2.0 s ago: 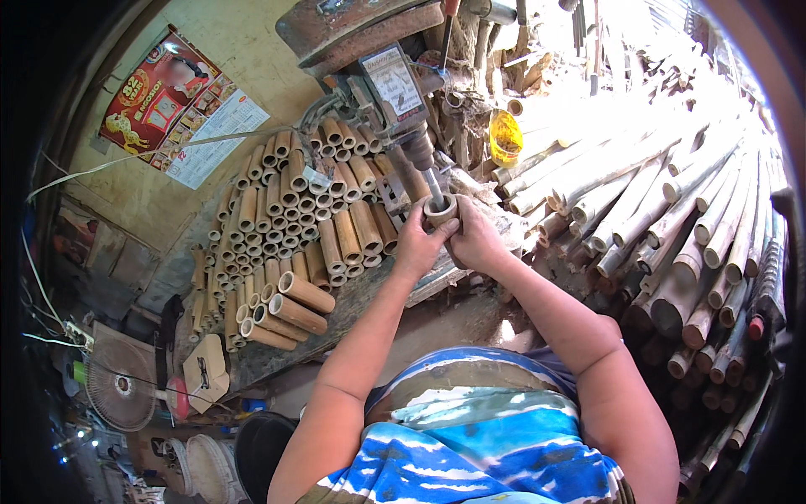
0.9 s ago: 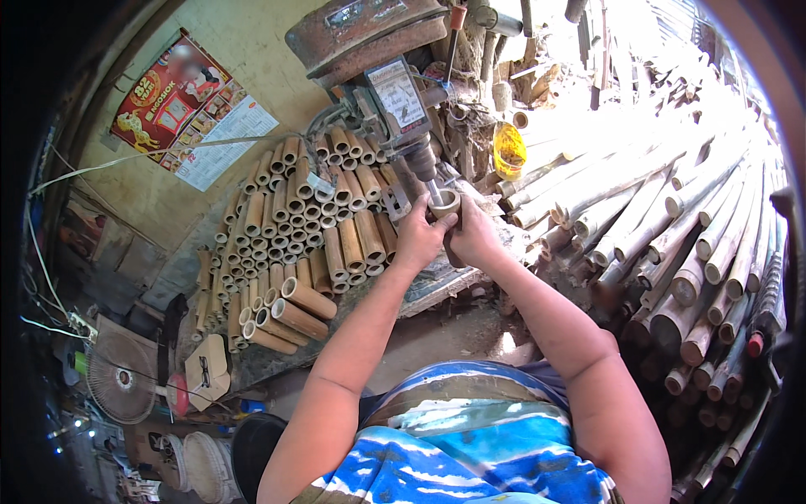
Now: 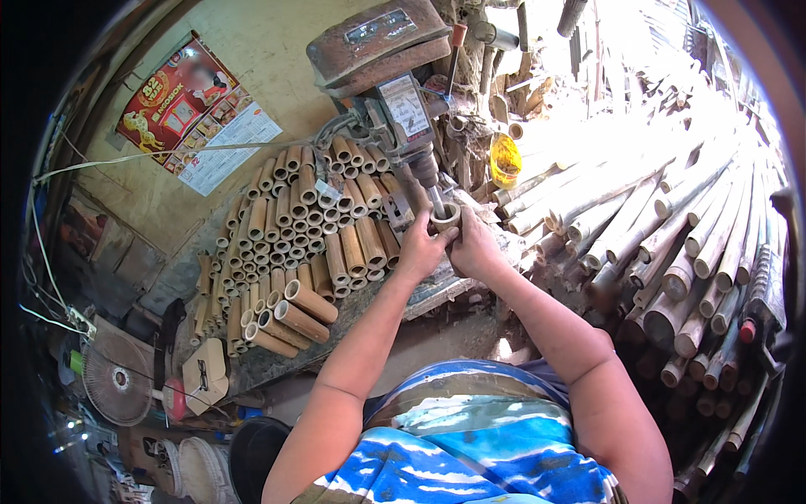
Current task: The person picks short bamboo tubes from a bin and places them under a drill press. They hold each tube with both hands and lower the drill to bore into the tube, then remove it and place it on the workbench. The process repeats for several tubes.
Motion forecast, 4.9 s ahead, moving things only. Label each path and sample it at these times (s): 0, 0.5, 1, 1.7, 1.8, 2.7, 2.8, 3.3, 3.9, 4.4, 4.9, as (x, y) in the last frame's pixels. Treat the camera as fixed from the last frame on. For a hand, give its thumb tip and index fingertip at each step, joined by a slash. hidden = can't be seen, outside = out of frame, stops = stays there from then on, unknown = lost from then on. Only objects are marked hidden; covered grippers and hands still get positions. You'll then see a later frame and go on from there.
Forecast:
left hand: (455, 230)/(443, 208) (449, 235)/(434, 207) (441, 231)/(428, 205) (449, 220)/(436, 194) (449, 220)/(436, 195) (450, 234)/(438, 204) (449, 225)/(435, 196) (443, 226)/(430, 201) (444, 229)/(426, 208) (436, 216)/(418, 196) (436, 210)/(423, 190)
right hand: (455, 234)/(457, 215) (450, 239)/(455, 220) (442, 232)/(448, 213) (448, 225)/(457, 201) (450, 227)/(457, 203) (449, 242)/(457, 216) (448, 236)/(455, 208) (445, 231)/(449, 208) (445, 232)/(446, 211) (442, 220)/(441, 198) (443, 216)/(445, 198)

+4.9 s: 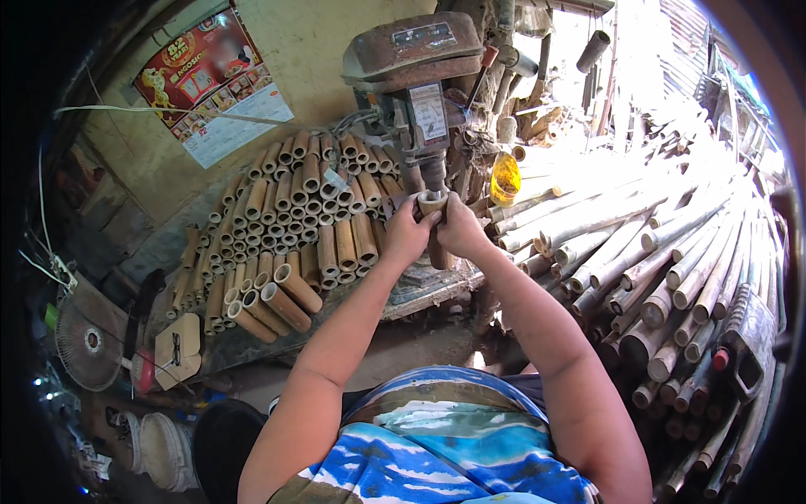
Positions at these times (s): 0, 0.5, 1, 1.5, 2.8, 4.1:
left hand: (436, 215)/(426, 195) (446, 214)/(437, 195) (435, 219)/(424, 196) (439, 208)/(433, 189) (445, 221)/(440, 197) (442, 239)/(434, 214)
right hand: (442, 222)/(446, 206) (451, 219)/(457, 202) (436, 223)/(447, 207) (438, 214)/(451, 199) (447, 229)/(458, 210) (443, 246)/(452, 226)

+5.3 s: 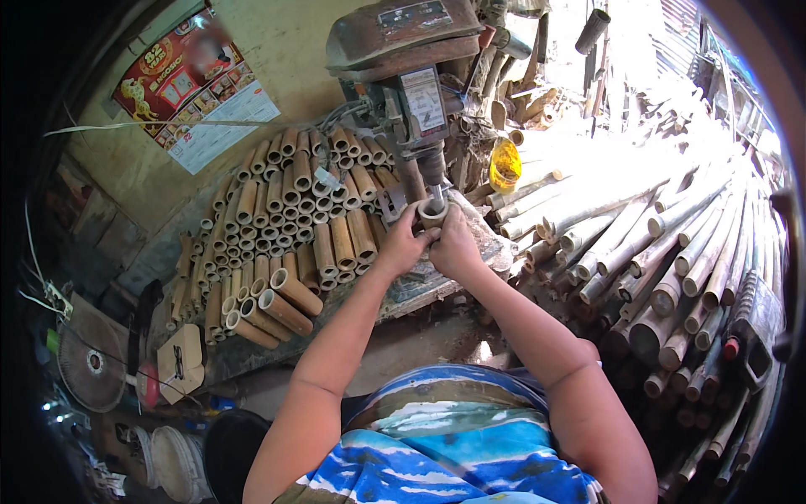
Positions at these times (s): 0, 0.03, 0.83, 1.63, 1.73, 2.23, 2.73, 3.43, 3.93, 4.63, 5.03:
short bamboo tube: (435, 227) (434, 225) (451, 230) (444, 280) (438, 290) (418, 301) (402, 312) (450, 253) (439, 232) (421, 225) (459, 267)
left hand: (441, 232)/(433, 204) (440, 229)/(431, 202) (452, 230)/(445, 204) (361, 340)/(356, 320) (358, 357)/(353, 339) (372, 382)/(366, 367) (375, 382)/(369, 367) (453, 258)/(439, 228) (442, 227)/(430, 207) (432, 222)/(425, 203) (424, 276)/(428, 286)
right hand: (435, 237)/(445, 211) (435, 235)/(444, 208) (449, 234)/(457, 212) (433, 276)/(442, 252) (430, 293)/(434, 266) (415, 315)/(413, 283) (402, 329)/(396, 294) (446, 251)/(446, 225) (438, 233)/(436, 208) (426, 234)/(438, 213) (454, 287)/(455, 252)

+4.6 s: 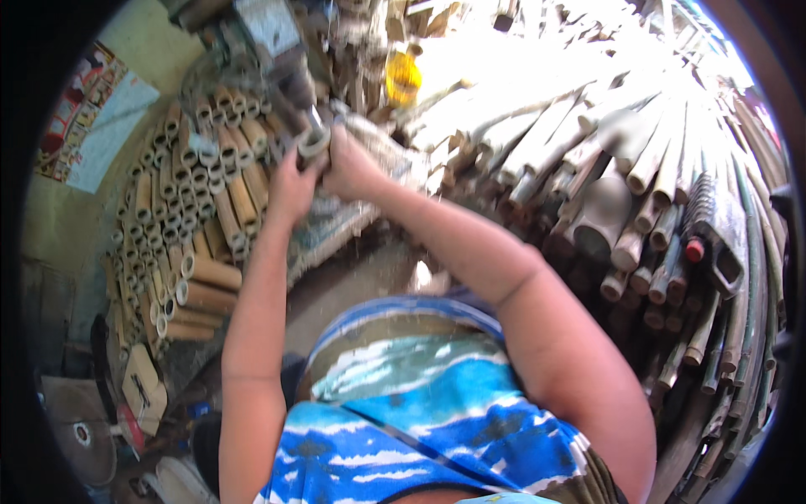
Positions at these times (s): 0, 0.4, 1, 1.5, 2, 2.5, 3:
short bamboo tube: (314, 160) (364, 195) (347, 234) (352, 183) (335, 171) (349, 162) (330, 167)
left hand: (324, 154)/(314, 136) (328, 215)/(338, 224) (360, 244)/(342, 214) (353, 189)/(339, 158) (332, 180)/(321, 149) (341, 167)/(330, 136) (327, 172)/(312, 140)
right hand: (320, 168)/(330, 143) (364, 218)/(357, 179) (366, 220)/(376, 177) (340, 180)/(351, 146) (325, 172)/(331, 140) (343, 163)/(347, 127) (324, 165)/(331, 137)

